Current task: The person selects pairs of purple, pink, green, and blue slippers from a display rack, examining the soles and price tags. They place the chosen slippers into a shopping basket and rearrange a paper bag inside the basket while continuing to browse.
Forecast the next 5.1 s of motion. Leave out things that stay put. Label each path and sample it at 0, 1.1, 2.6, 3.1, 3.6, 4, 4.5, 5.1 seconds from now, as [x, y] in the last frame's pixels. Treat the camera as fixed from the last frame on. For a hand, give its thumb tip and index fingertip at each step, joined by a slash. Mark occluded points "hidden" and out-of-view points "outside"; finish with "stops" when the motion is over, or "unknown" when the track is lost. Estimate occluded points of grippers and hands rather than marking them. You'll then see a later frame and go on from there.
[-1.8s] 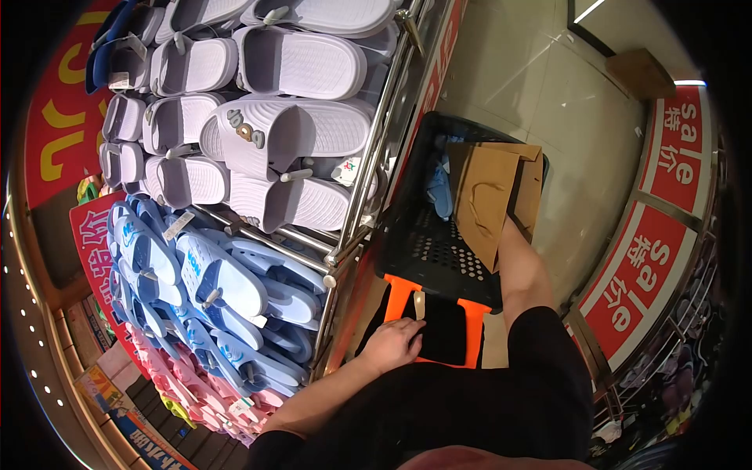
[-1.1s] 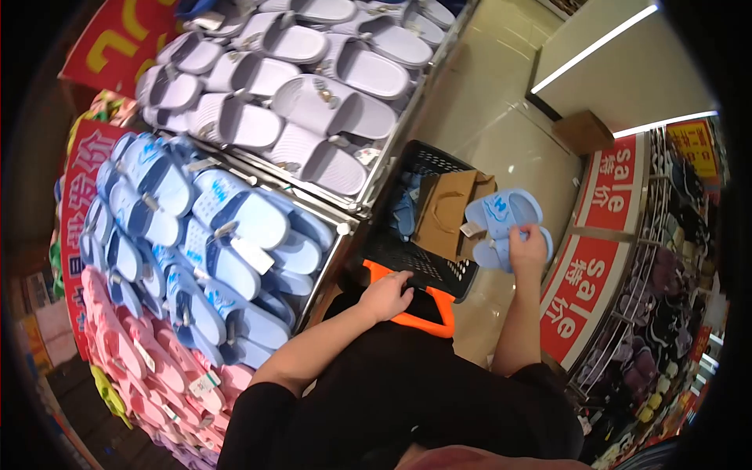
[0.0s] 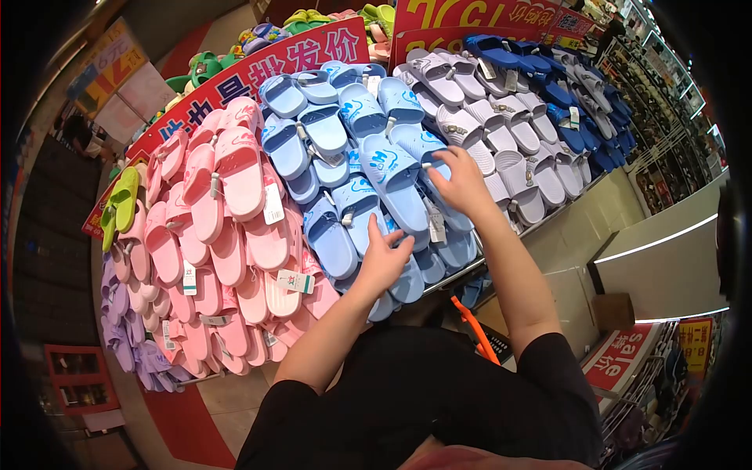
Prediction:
brown paper bag: [516, 306] [516, 306] [534, 294] [596, 297] [593, 130] [385, 48] [335, 79] [344, 78]
left hand: [414, 239]/[376, 219] [450, 287]/[458, 264] [491, 310]/[497, 297] [494, 312]/[496, 300] [466, 306]/[467, 291] [440, 316]/[446, 298] [418, 318]/[418, 301] [447, 308]/[450, 298]
right hand: [432, 173]/[439, 155] [489, 343]/[490, 343] [535, 337]/[535, 330] [621, 349]/[619, 339] [657, 205]/[656, 188] [501, 77]/[495, 63] [427, 75]/[418, 69] [534, 186]/[524, 182]

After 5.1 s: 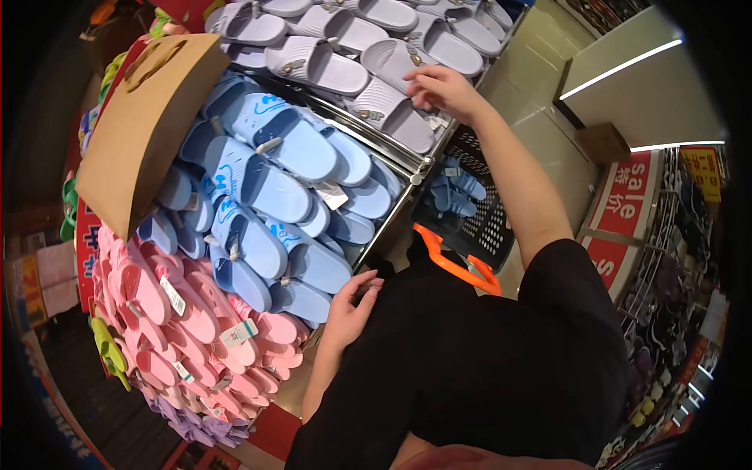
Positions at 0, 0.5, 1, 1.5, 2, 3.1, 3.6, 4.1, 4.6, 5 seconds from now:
brown paper bag: [147, 123] [147, 123] [147, 123] [137, 122] [139, 114] [154, 104] stops
light blue slippers with cartoon print: [448, 197] [448, 197] [448, 197] [448, 197] [448, 197] [448, 197] [448, 185] [450, 194] [466, 188] [472, 198]
left hand: [377, 291]/[378, 274] [426, 250]/[426, 232] [146, 233]/[107, 249] [124, 208]/[131, 207] [111, 203]/[116, 193] [454, 243]/[465, 235] [450, 248]/[463, 238] [450, 250]/[460, 239] [455, 246]/[461, 240] [450, 248]/[434, 207]
right hand: [419, 78]/[405, 79] [499, 237]/[496, 240] [484, 214]/[480, 213] [480, 228]/[476, 229] [483, 228]/[480, 229] [460, 200]/[457, 201] [442, 201]/[441, 200] [433, 206]/[433, 202] [484, 204]/[486, 193] [537, 238]/[527, 203]

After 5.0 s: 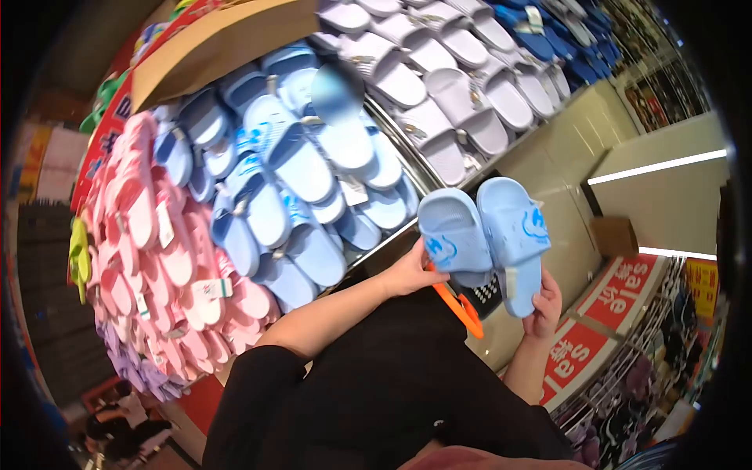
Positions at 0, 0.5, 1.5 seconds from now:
light blue slippers with cartoon print: [484, 239] [270, 201] [311, 132]
left hand: [449, 278]/[445, 236] [237, 258]/[226, 229] [300, 273]/[284, 249]
right hand: [534, 294]/[533, 259] [343, 244]/[341, 196] [358, 265]/[351, 251]

